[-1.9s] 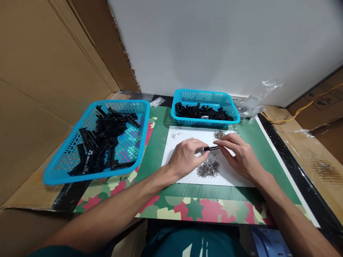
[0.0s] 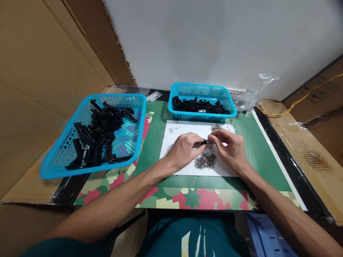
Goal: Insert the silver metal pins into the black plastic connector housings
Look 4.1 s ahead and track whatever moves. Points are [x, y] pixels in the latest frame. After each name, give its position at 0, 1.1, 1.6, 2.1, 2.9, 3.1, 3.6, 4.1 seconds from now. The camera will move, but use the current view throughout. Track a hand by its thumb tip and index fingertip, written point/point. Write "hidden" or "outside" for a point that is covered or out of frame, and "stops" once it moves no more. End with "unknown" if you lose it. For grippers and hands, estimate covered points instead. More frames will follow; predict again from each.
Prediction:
black plastic connector housing: [203, 143] [206, 134] [208, 133] [208, 133] [210, 145] stops
left hand: [205, 146]/[207, 146] [207, 142]/[211, 140] [208, 143]/[208, 147] [208, 142]/[207, 147] [212, 151]/[215, 147] [211, 150]/[215, 147] [211, 149]/[215, 144] [209, 147]/[214, 146]
right hand: [210, 137]/[211, 141] [220, 135]/[221, 138] [211, 143]/[212, 147] [210, 143]/[210, 147] [217, 144]/[217, 147] [218, 144]/[218, 147] [217, 143]/[218, 147] [214, 141]/[216, 147]

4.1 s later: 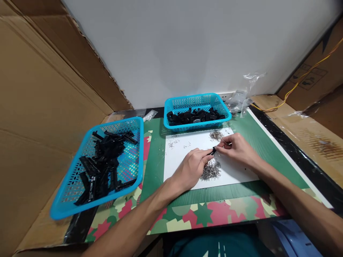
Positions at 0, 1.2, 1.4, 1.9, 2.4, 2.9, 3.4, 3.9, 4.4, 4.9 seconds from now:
black plastic connector housing: [212, 152] [211, 151] [211, 151] [211, 148] [193, 97] [187, 108] hidden hidden hidden hidden
left hand: [212, 154]/[217, 152] [208, 155]/[214, 151] [207, 155]/[216, 152] [208, 148]/[212, 147] [200, 92]/[196, 103] [195, 106]/[183, 113] [182, 101]/[180, 107] [130, 138]/[128, 136] [131, 137]/[125, 136] [122, 133]/[120, 135]
right hand: [216, 148]/[220, 153] [212, 138]/[218, 144] [211, 140]/[218, 145] [223, 128]/[225, 134] [237, 121]/[236, 128] [233, 123]/[235, 130] [229, 129]/[230, 135] [230, 132]/[226, 135] [230, 131]/[227, 135] [215, 154]/[214, 157]

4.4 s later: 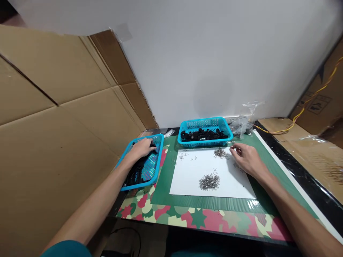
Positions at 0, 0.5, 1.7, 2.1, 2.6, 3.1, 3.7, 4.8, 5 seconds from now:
black plastic connector housing: hidden [152, 148] [205, 149] [209, 154] [206, 151] [211, 160] [214, 164] [213, 163] [211, 162]
left hand: [156, 147]/[153, 146] [151, 144]/[150, 145] [207, 156]/[208, 157] [212, 164]/[212, 164] [205, 157]/[209, 156] [209, 165]/[211, 160] [209, 167]/[214, 164] [210, 167]/[213, 164] [211, 167]/[211, 165]
right hand: [231, 149]/[230, 152] [217, 168]/[216, 170] [213, 159]/[216, 161] [210, 159]/[212, 161] [215, 154]/[218, 158] [215, 154]/[219, 159] [221, 159]/[223, 162] [221, 160]/[221, 162] [223, 155]/[220, 156]

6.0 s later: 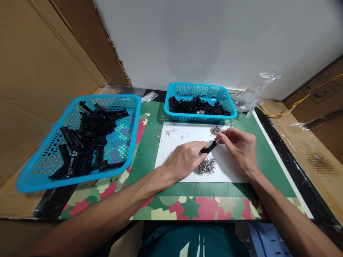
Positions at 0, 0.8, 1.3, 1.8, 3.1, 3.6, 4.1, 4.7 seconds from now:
black plastic connector housing: [210, 148] [209, 148] [210, 148] [211, 140] [211, 138] [210, 139] [208, 140] [210, 147]
thin metal pick tool: [227, 131] [228, 127] [221, 140] [226, 148] [220, 154] [222, 145] [224, 136] [226, 129]
left hand: [205, 154]/[209, 150] [206, 154]/[208, 152] [205, 155]/[207, 152] [204, 147]/[206, 144] [204, 148]/[206, 150] [203, 148]/[204, 152] [201, 146]/[204, 142] [204, 151]/[204, 148]
right hand: [218, 134]/[218, 139] [226, 130]/[223, 136] [217, 142]/[216, 143] [220, 143]/[216, 146] [215, 152]/[211, 154] [212, 152]/[209, 154] [225, 136]/[215, 135] [221, 134]/[217, 135]

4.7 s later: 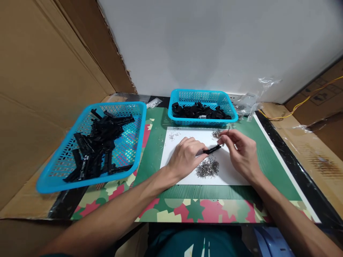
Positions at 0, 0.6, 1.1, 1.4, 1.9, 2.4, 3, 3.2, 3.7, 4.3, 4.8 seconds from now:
black plastic connector housing: [212, 150] [199, 134] [208, 133] [211, 133] [209, 135] [210, 137] [214, 139] [213, 139] [210, 133] [211, 140] [213, 140]
thin metal pick tool: [228, 132] [210, 147] [214, 143] [219, 140] [221, 144] [221, 147] [221, 150] [222, 152] [223, 151] [215, 159] [216, 159]
left hand: [207, 154]/[207, 151] [202, 138]/[198, 135] [206, 142]/[207, 138] [215, 150]/[211, 143] [216, 147]/[206, 145] [216, 153]/[206, 149] [214, 149]/[210, 150] [214, 150]/[208, 151] [208, 145]/[209, 141] [213, 151]/[208, 143] [214, 153]/[208, 145]
right hand: [223, 137]/[219, 138] [215, 149]/[215, 151] [215, 145]/[216, 148] [214, 144]/[216, 146] [211, 149]/[207, 148] [211, 151]/[210, 153] [216, 150]/[211, 151] [215, 151]/[210, 152] [223, 146]/[218, 146] [217, 152]/[212, 152] [219, 152]/[211, 153]

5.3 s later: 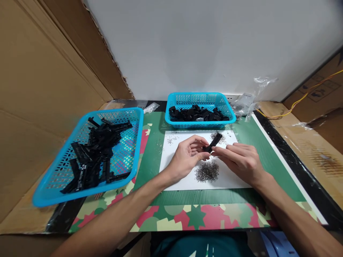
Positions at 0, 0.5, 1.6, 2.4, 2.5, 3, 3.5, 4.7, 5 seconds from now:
black plastic connector housing: [214, 143] [214, 149] [211, 150] [206, 151] [207, 150] [206, 140] [199, 132] [203, 137] [205, 136]
left hand: [213, 155]/[207, 145] [212, 148]/[210, 151] [205, 154]/[208, 153] [207, 155]/[208, 156] [207, 154]/[207, 156] [203, 141]/[199, 141] [201, 143]/[199, 143] [204, 147]/[208, 149] [205, 148]/[208, 150]
right hand: [218, 152]/[213, 151] [219, 152]/[214, 155] [210, 140]/[216, 145] [207, 145]/[211, 152] [206, 145]/[210, 152] [224, 132]/[217, 135] [229, 133]/[229, 136] [226, 142]/[228, 144] [226, 138]/[229, 143]

